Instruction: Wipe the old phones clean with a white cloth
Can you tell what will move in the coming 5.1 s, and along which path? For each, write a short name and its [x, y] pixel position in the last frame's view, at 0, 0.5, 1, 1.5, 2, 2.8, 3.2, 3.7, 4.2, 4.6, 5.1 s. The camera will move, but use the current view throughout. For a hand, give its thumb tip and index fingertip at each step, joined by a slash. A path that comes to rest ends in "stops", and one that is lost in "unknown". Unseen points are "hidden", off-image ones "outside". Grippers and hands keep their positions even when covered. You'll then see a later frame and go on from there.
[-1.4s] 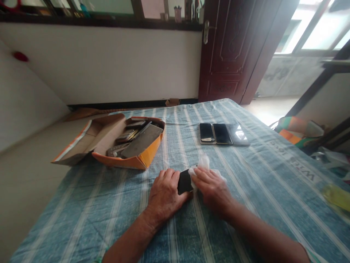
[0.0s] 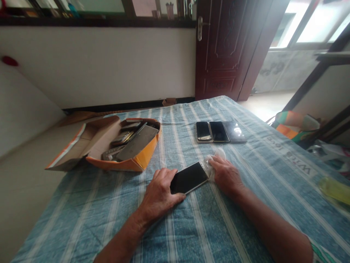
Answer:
silver-backed smartphone with black screen: [188, 179] [192, 173] [186, 179] [184, 184] [188, 180] [188, 180] [191, 178] [176, 190] [179, 191] [177, 194] [178, 195]
white cloth: [215, 161] [213, 162] [203, 166] [204, 161] [185, 173] [211, 180] [217, 178] [180, 183] [197, 190] [194, 193] [191, 193]
left hand: [180, 193]/[179, 175] [179, 183]/[181, 165] [177, 186]/[179, 168] [174, 189]/[177, 188] [171, 187]/[175, 191] [175, 188]/[176, 188] [179, 186]/[180, 190] [179, 183]/[176, 190] [178, 192]/[175, 202] [176, 195]/[171, 206] [177, 195]/[171, 208]
right hand: [216, 167]/[206, 164] [218, 161]/[207, 154] [209, 168]/[197, 159] [206, 173]/[195, 167] [183, 195]/[172, 189] [207, 165]/[201, 159] [214, 163]/[205, 158] [184, 181]/[171, 173] [197, 175]/[185, 167] [196, 181]/[182, 172] [195, 180]/[183, 171]

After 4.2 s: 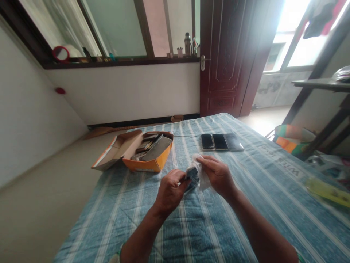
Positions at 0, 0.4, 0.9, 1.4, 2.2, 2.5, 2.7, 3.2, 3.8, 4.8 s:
white cloth: [202, 174] [200, 175] [199, 175] [203, 177] [205, 176] [192, 174] [190, 174] [200, 180] [207, 168] [203, 173]
left hand: [189, 179]/[187, 186] [188, 181]/[185, 189] [189, 181]/[185, 189] [187, 182]/[185, 188] [189, 179]/[190, 176] [185, 176]/[186, 180] [185, 177]/[184, 184] [179, 177]/[178, 182] [188, 180]/[190, 183] [190, 177]/[191, 177]
right hand: [202, 165]/[194, 159] [201, 168]/[192, 162] [201, 168]/[193, 161] [202, 166]/[199, 159] [199, 167]/[194, 167] [194, 168]/[186, 159] [195, 171]/[188, 159] [199, 171]/[195, 172] [208, 170]/[203, 171] [207, 169]/[200, 169]

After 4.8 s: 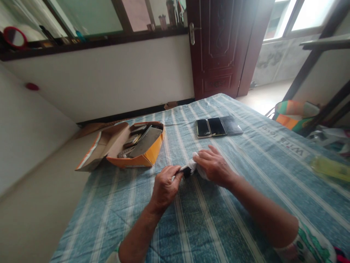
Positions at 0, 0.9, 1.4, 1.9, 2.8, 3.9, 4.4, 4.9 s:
silver-backed smartphone with black screen: [187, 172] [188, 170] [190, 168] [192, 168] [194, 169] stops
white cloth: [197, 164] [184, 169] [207, 162] [212, 165] [216, 163] [216, 165] [209, 165] [213, 164]
right hand: [201, 161]/[194, 160] [183, 168]/[180, 166] [202, 156]/[200, 157] [206, 156]/[203, 158] [210, 152]/[209, 157] [209, 149]/[212, 159] [207, 153]/[203, 156] [210, 148]/[212, 159]

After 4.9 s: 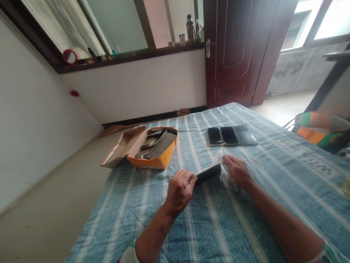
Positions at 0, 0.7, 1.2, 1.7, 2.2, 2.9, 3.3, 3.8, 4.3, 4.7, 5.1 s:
silver-backed smartphone with black screen: [207, 174] [207, 174] [207, 171] [208, 171] [208, 171] [215, 181] [216, 182] [214, 183] [212, 178] [203, 184] [211, 177]
white cloth: [225, 172] [227, 174] [233, 159] [231, 167] [229, 175] [239, 158] [240, 157] [238, 158] [229, 158] [207, 176] [208, 178]
left hand: [195, 176]/[195, 180] [194, 175]/[195, 179] [195, 174]/[195, 175] [196, 175]/[196, 175] [196, 175]/[195, 175] [204, 192]/[203, 197] [204, 195]/[205, 193] [202, 196]/[203, 176] [204, 192]/[201, 171] [204, 193]/[196, 167] [201, 194]/[198, 168]
right hand: [223, 155]/[225, 167] [226, 159]/[228, 168] [239, 147]/[237, 153] unknown

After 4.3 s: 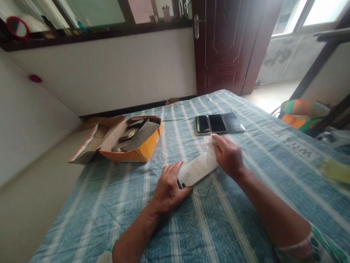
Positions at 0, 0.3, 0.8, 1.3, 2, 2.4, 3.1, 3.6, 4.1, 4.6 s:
silver-backed smartphone with black screen: [196, 169] [187, 177] [196, 169] [194, 173] [197, 169] [194, 174] [198, 169] [192, 174] [195, 172] [194, 171]
white cloth: [214, 148] [191, 168] [192, 170] [211, 168] [194, 174] [213, 166] [193, 177] [203, 159] [214, 158] [215, 163]
left hand: [188, 185]/[185, 163] [188, 186]/[180, 160] [185, 187]/[182, 161] [191, 188]/[184, 163] [192, 190]/[185, 162] [189, 193]/[185, 162] stops
right hand: [217, 143]/[212, 137] [192, 170]/[190, 171] [196, 182]/[183, 177] [212, 171]/[203, 163] [203, 186]/[188, 180] [212, 175]/[199, 168] [193, 192]/[181, 186] [207, 168]/[194, 162] [216, 165]/[206, 158] [211, 172]/[200, 164]

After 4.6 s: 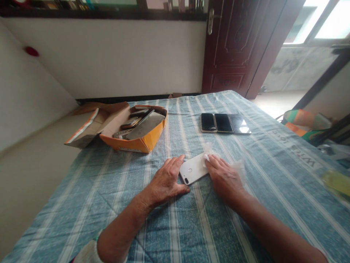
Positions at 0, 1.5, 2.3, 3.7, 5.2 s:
white cloth: [219, 161] [226, 154] [196, 162] [218, 154] [202, 157]
left hand: [188, 188]/[187, 157] [188, 188]/[189, 159] [186, 183]/[186, 157] [188, 185]/[189, 162] [190, 171]/[186, 173]
right hand: [214, 170]/[203, 161] [234, 160]/[225, 156] [193, 173]/[186, 168] [219, 158]/[210, 154] [206, 167]/[195, 162]

